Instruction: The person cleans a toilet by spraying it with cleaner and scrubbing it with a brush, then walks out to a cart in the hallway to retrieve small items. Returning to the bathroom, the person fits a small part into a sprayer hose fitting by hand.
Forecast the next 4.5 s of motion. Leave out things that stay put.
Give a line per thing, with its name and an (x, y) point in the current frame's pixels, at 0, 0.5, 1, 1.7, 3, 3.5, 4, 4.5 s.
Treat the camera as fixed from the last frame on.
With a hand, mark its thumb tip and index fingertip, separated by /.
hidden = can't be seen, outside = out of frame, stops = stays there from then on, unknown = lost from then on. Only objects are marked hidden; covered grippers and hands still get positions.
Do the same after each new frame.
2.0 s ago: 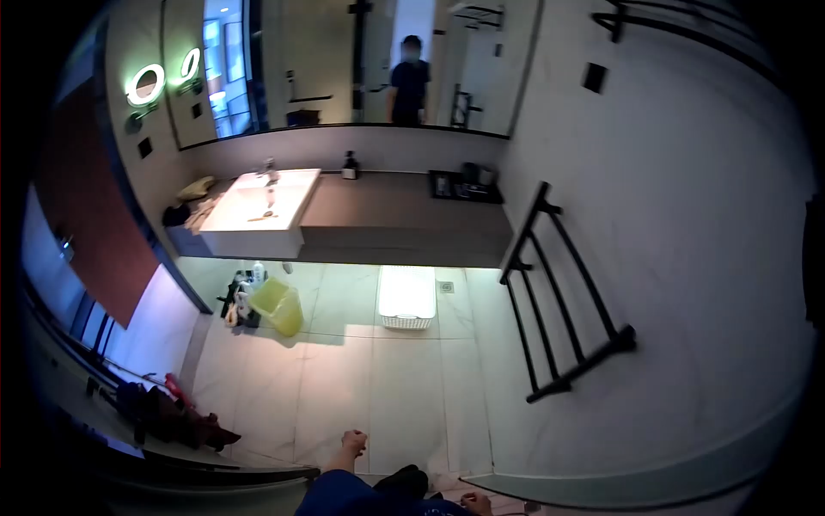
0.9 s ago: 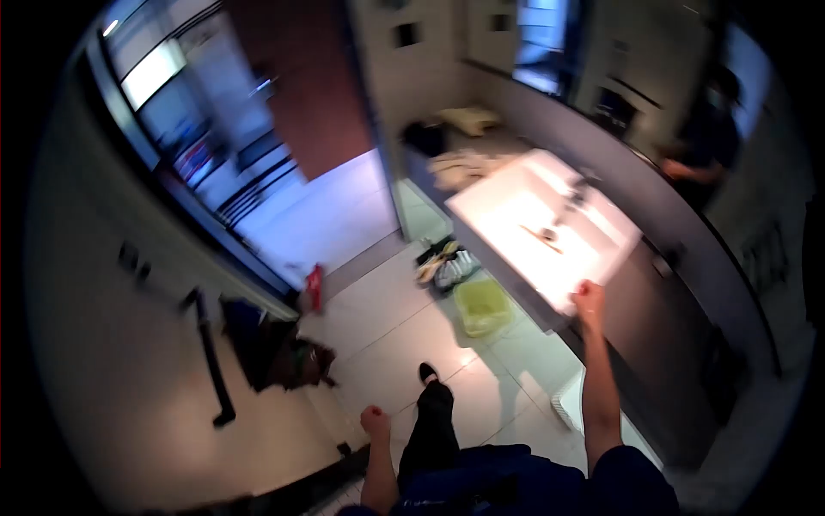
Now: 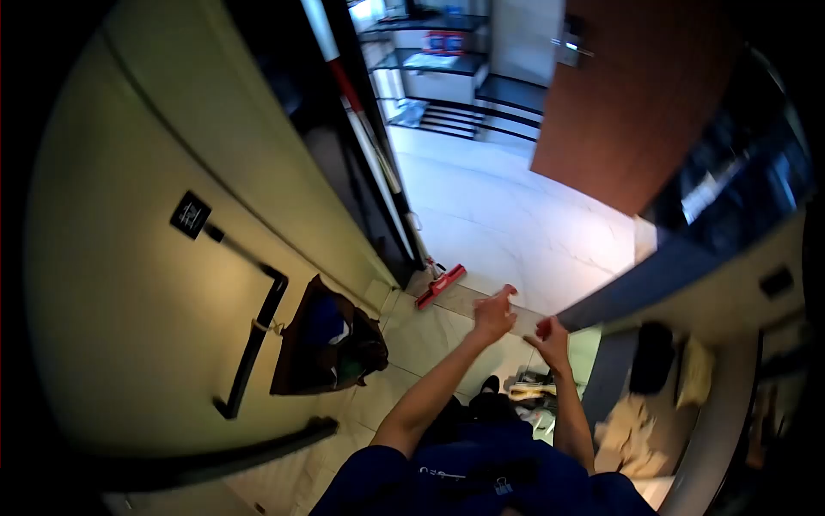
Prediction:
frosted glass door with black handle: (148, 316) (148, 316) (141, 303) outside (261, 434) hidden hidden hidden
left hand: (516, 326)/(516, 284) (355, 220)/(325, 214) (291, 277)/(268, 276) (444, 409)/(431, 443) (257, 381)/(256, 387) (236, 386)/(239, 389) (218, 368)/(223, 372) (208, 374)/(210, 375)
right hand: (524, 338)/(539, 324) (521, 270)/(527, 260) (439, 254)/(437, 248) (453, 271)/(448, 268) (224, 295)/(224, 291) (128, 286)/(128, 281) (107, 286)/(111, 283) (115, 298)/(117, 294)

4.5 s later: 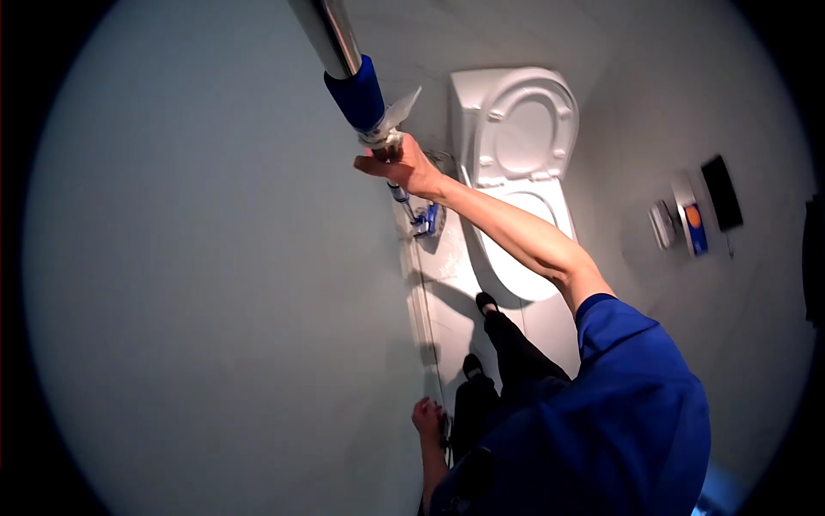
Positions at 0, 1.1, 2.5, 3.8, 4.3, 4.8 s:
blue flat mop: (392, 178) (608, 366) outside hidden (629, 496) (629, 496)
left hand: (432, 403)/(430, 398) (488, 421)/(487, 414) (596, 459)/(594, 454) unknown
right hand: (358, 165)/(373, 160) (637, 460)/(646, 455) unknown

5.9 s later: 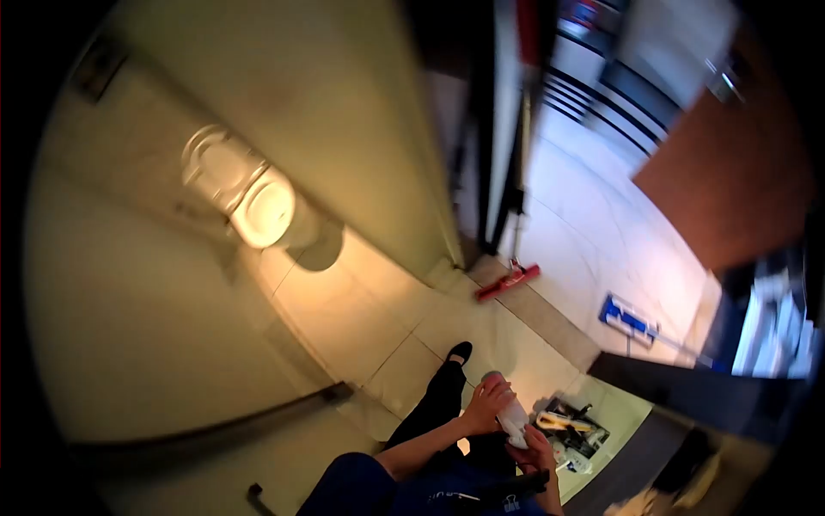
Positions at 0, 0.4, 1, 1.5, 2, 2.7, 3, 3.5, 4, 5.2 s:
pink spray bottle with white top: (507, 408) (436, 395) (307, 312) (261, 277) (331, 342) (519, 441) (578, 462) (575, 460) (571, 448) hidden
left hand: (501, 422)/(513, 392) (450, 439)/(458, 414) (373, 469)/(377, 472) (354, 474)/(361, 478) (338, 491)/(344, 498) (367, 444)/(356, 439) (421, 439)/(400, 420) (425, 440)/(409, 417) (425, 439)/(407, 418) (422, 440)/(396, 421)
right hand: (527, 437)/(526, 426) (406, 424)/(396, 394) (273, 298)/(283, 285) (238, 251)/(245, 250) (299, 314)/(312, 307) (513, 441)/(530, 437) (572, 466)/(582, 469) (582, 464)/(582, 467) (570, 448)/(574, 452) (581, 454)/(584, 452)

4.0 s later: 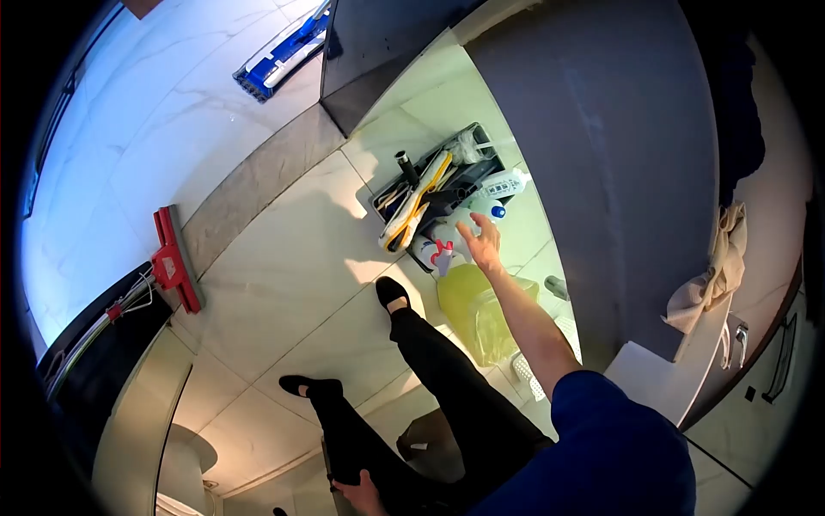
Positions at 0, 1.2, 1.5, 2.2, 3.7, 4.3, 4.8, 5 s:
white toilet brush: (469, 148) (490, 176) (326, 357) outside (169, 509) (172, 497) outside outside
left hand: (364, 470)/(332, 481) (362, 482)/(337, 494) (339, 509)/(329, 511) outside outside stops
right hand: (462, 225)/(473, 215) (485, 209)/(483, 199) (351, 395)/(337, 369) outside outside (182, 515)/(175, 509) outside outside

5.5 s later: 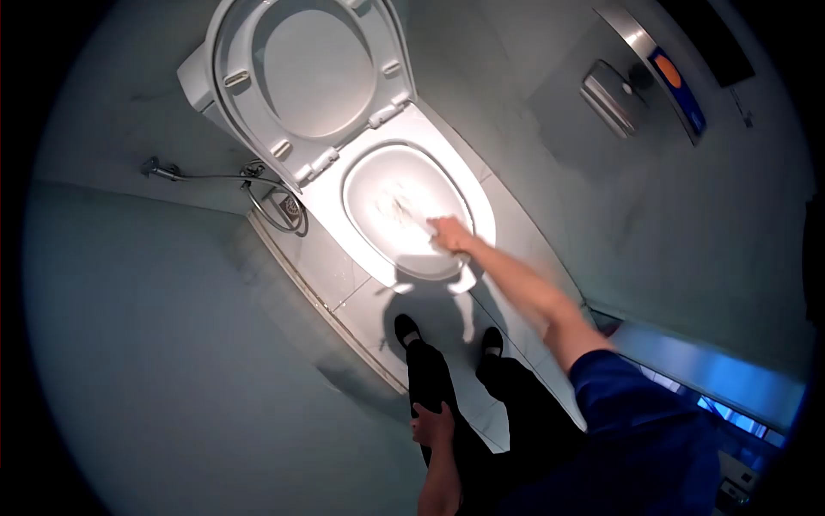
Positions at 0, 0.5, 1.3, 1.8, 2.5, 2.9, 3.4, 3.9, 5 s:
white toilet brush: (415, 218) (414, 224) (435, 28) (266, 35) (476, 268) (442, 265) (433, 274) (435, 276) (566, 306)
left hand: (444, 404)/(414, 407) (437, 398)/(410, 403) (436, 394)/(408, 400) (445, 401)/(418, 404) (457, 423)/(428, 424) (456, 422)/(429, 425) (457, 421)/(432, 424) (471, 417)/(442, 419) (483, 401)/(453, 403)
right hand: (438, 237)/(428, 220) (449, 257)/(431, 232) (527, 92)/(503, 53) (385, 74)/(348, 40) (485, 287)/(473, 271) (460, 303)/(454, 282) (450, 291)/(438, 273) (455, 297)/(441, 279) (553, 331)/(562, 320)

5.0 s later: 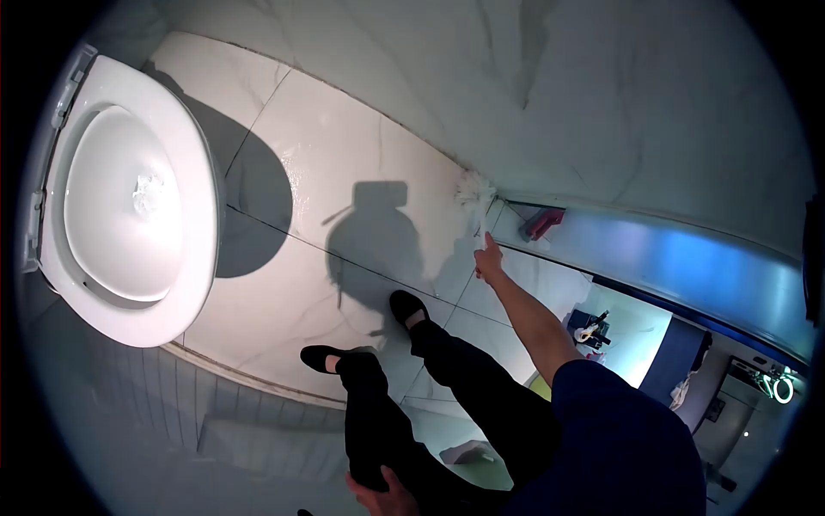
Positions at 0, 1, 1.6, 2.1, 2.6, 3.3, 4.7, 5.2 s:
white toilet brush: (481, 212) (513, 237) (316, 312) (265, 361) (319, 382) (334, 284) (391, 277) (390, 266)
left hand: (385, 465)/(347, 473) (380, 475)/(343, 484) (408, 488)/(374, 493) (408, 497)/(382, 501) (427, 495)/(401, 498) (424, 494)/(398, 498) (432, 485)/(400, 491) (496, 440)/(463, 447)
right hand: (474, 258)/(482, 234) (518, 275)/(519, 254) (379, 313)/(340, 304) (306, 356)/(273, 351) (338, 354)/(320, 368) (402, 296)/(360, 291) (453, 309)/(424, 289) (430, 293)/(407, 274)

